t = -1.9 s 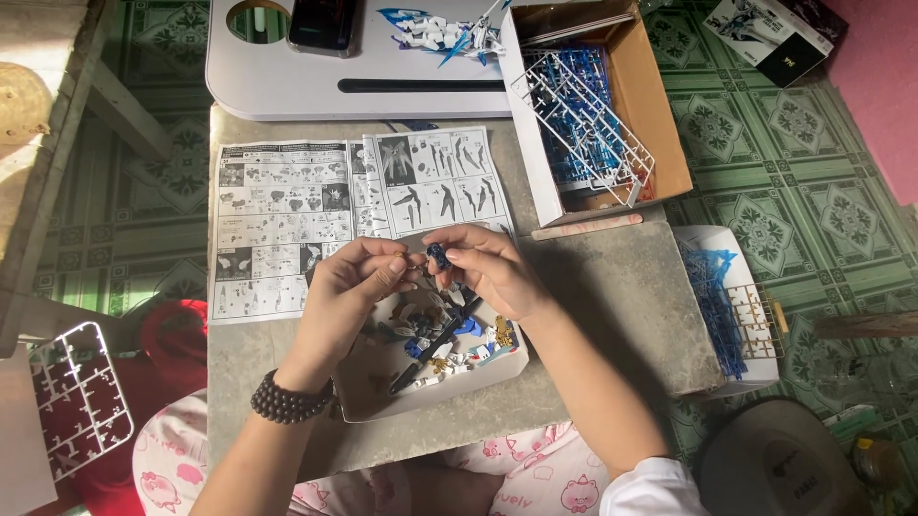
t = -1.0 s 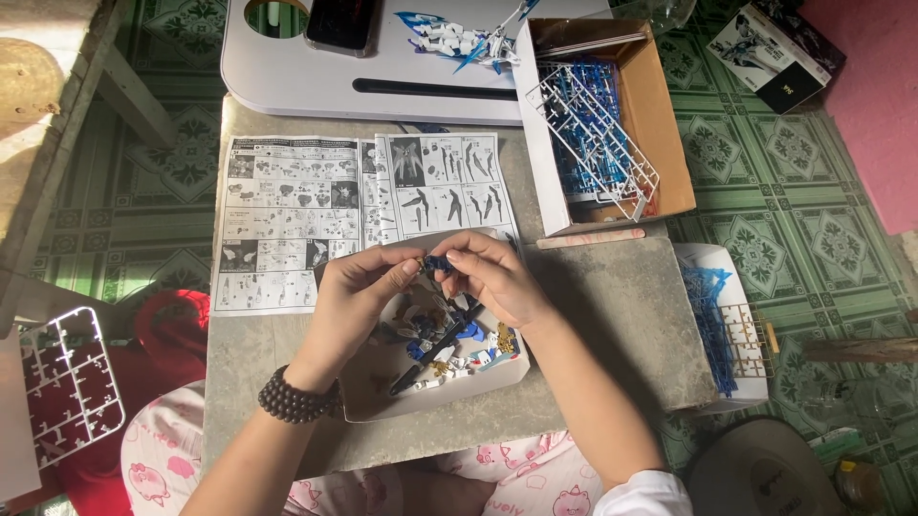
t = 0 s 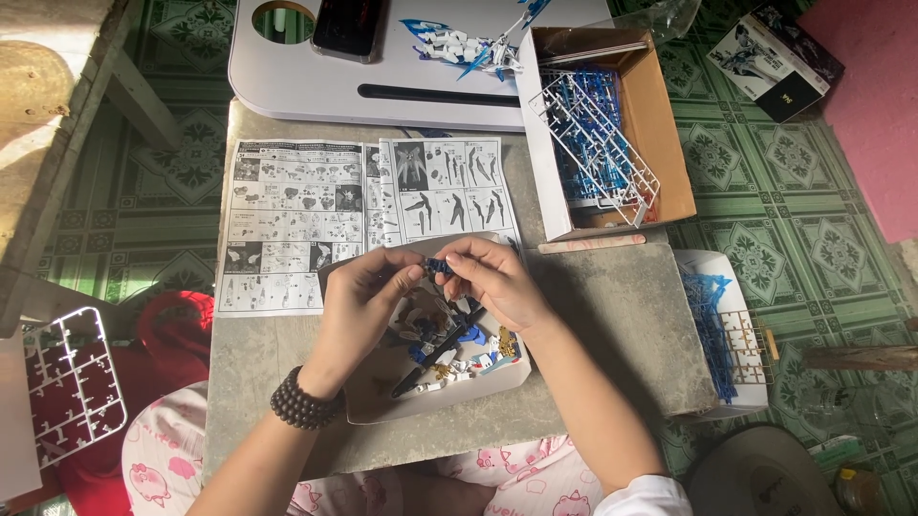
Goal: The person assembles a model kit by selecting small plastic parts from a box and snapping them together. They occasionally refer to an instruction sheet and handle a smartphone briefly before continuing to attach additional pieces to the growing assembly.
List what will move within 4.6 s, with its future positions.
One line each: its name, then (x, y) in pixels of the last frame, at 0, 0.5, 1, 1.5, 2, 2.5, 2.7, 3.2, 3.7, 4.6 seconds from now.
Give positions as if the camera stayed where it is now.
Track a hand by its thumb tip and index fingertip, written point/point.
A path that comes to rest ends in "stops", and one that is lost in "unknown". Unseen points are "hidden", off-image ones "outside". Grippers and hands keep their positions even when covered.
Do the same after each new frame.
left hand: (422, 267)/(420, 261) (421, 267)/(414, 238) (424, 275)/(422, 245) (418, 279)/(414, 233) (417, 277)/(417, 236) (419, 279)/(418, 238) (419, 280)/(419, 238) (419, 278)/(418, 241) (426, 286)/(422, 243) (423, 277)/(430, 268)

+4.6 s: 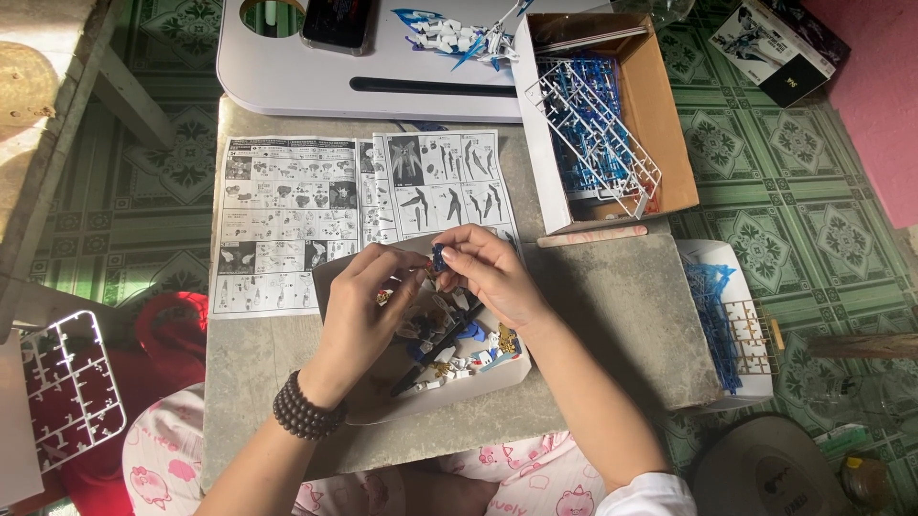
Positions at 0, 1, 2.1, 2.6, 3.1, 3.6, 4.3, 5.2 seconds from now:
small blue and gold model subassembly: (439, 258) (433, 266) (434, 268) (437, 268) (433, 269) (433, 269) (438, 262) (450, 243)
left hand: (417, 274)/(424, 264) (425, 279)/(421, 275) (423, 277)/(423, 279) (430, 281)/(427, 277) (424, 285)/(425, 280) (423, 281)/(431, 276) (389, 254)/(407, 252) (356, 265)/(365, 257)
right hand: (446, 250)/(437, 240) (444, 260)/(436, 250) (441, 257)/(437, 255) (443, 256)/(441, 257) (439, 260)/(439, 259) (440, 260)/(432, 256) (449, 255)/(428, 240) (460, 236)/(443, 222)

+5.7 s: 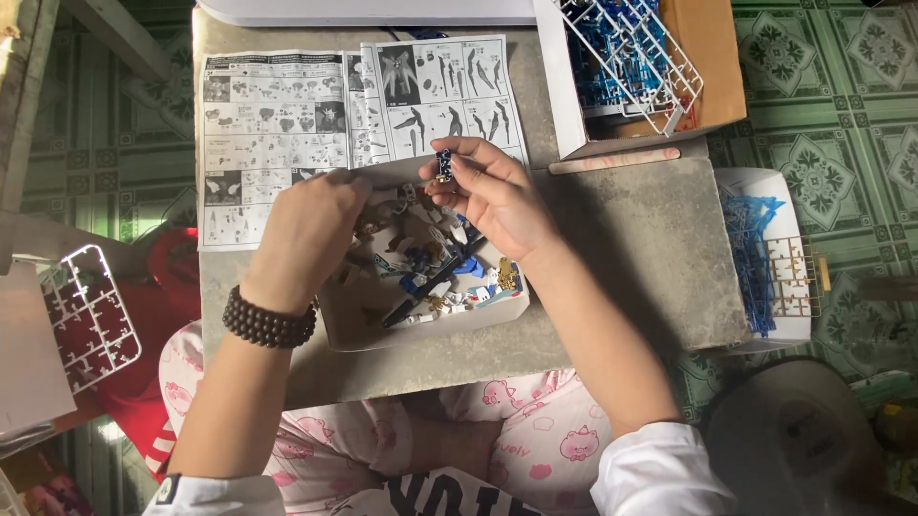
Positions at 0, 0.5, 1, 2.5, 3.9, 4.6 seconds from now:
small blue and gold model subassembly: (445, 166) (454, 155) (439, 176) (413, 199) stops
left hand: (340, 203)/(362, 195) (349, 229)/(366, 206) (367, 201)/(377, 194) (390, 200)/(391, 196) (388, 198)/(393, 167) (385, 207)/(383, 200)
right hand: (455, 160)/(436, 143) (465, 149)/(449, 131) (448, 165)/(428, 153) (425, 194)/(416, 186) (425, 193)/(419, 188) (424, 198)/(420, 197)

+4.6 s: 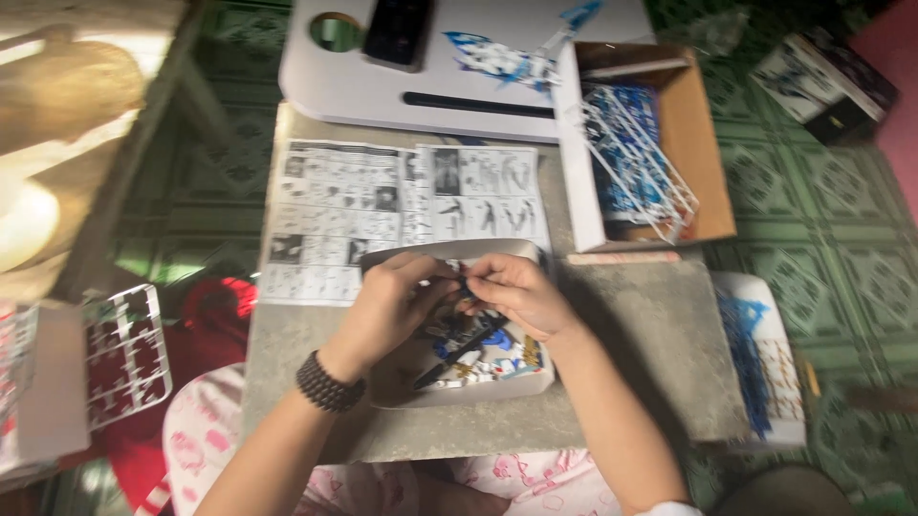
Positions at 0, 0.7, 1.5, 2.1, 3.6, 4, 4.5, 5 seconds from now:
small blue and gold model subassembly: (463, 282) (461, 287) (464, 282) (467, 282) (463, 270) (466, 264) (480, 249) (480, 248)
left hand: (449, 287)/(448, 282) (436, 289)/(431, 284) (450, 282)/(452, 279) (455, 296)/(467, 275) (451, 284)/(449, 266) (454, 283)/(451, 262) (447, 299)/(450, 289) (445, 298)/(446, 290)
right hand: (472, 281)/(467, 279) (478, 275)/(474, 274) (473, 275)/(468, 273) (475, 274)/(470, 277) (464, 282)/(463, 266) (472, 268)/(469, 255) (485, 256)/(481, 249) (484, 255)/(480, 251)

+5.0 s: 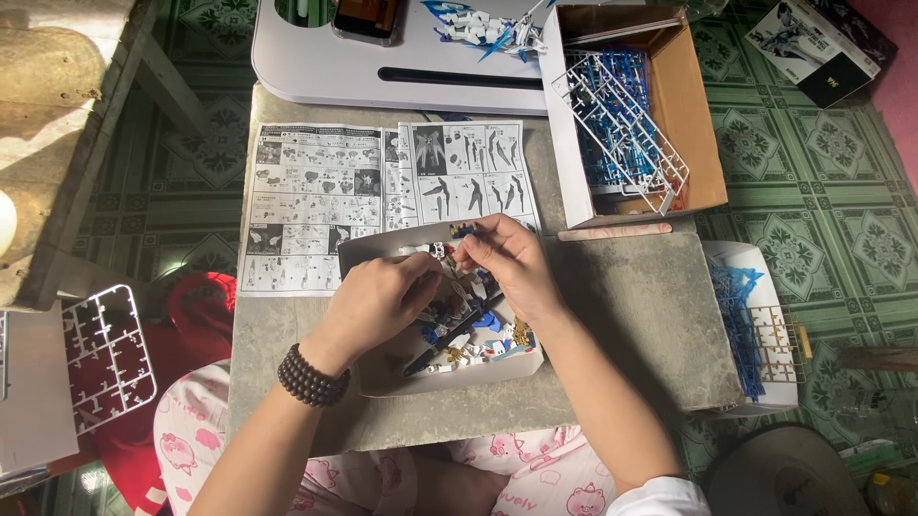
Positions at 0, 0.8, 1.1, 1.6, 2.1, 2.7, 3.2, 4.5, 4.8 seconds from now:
left hand: (430, 284)/(430, 275) (424, 282)/(425, 275) (430, 291)/(430, 284) (445, 321)/(432, 298) (442, 313)/(423, 299) (439, 307)/(419, 296) (429, 301)/(422, 283) (418, 297)/(419, 269) (420, 300)/(423, 272)
right hand: (468, 236)/(464, 232) (468, 235)/(467, 225) (465, 234)/(464, 225) (468, 232)/(466, 224) (469, 225)/(467, 218) (464, 227)/(462, 217) (464, 235)/(455, 213) (461, 223)/(459, 216) (462, 226)/(462, 218)

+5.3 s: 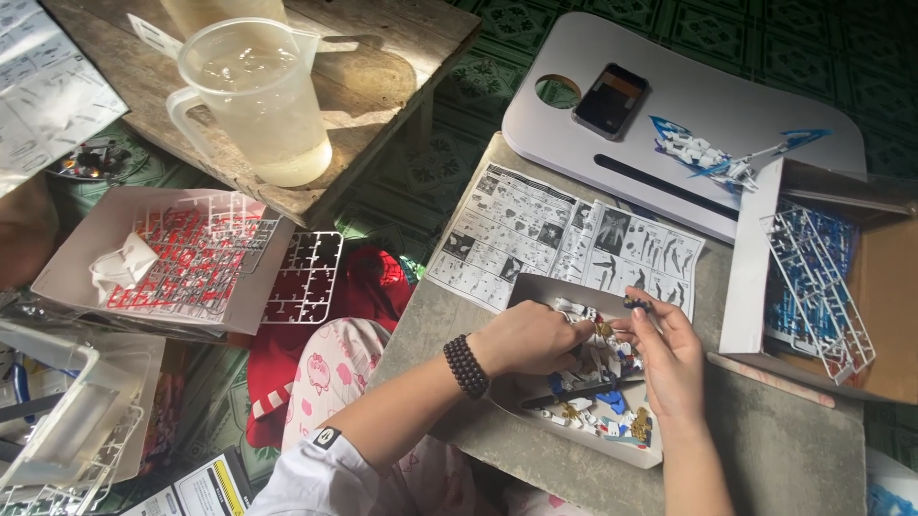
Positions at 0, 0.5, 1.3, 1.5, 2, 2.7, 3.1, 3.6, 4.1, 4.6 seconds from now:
small blue and gold model subassembly: (637, 304) (637, 314) (630, 317) (627, 315) (643, 312) (676, 309) (672, 311) stops
left hand: (568, 357)/(577, 329) (566, 338)/(570, 320) (562, 328)/(564, 322) (566, 320)/(572, 315) (577, 338)/(573, 346) (567, 307)/(588, 311) (578, 360)/(587, 369) (559, 392)/(565, 402) (564, 370)/(558, 372) (570, 359)/(572, 353)
right hand: (637, 311)/(636, 302) (635, 322)/(635, 311) (629, 323)/(624, 309) (629, 322)/(624, 308) (644, 319)/(639, 307) (678, 317)/(672, 308) (675, 321)/(667, 311) (672, 321)/(662, 313) stops

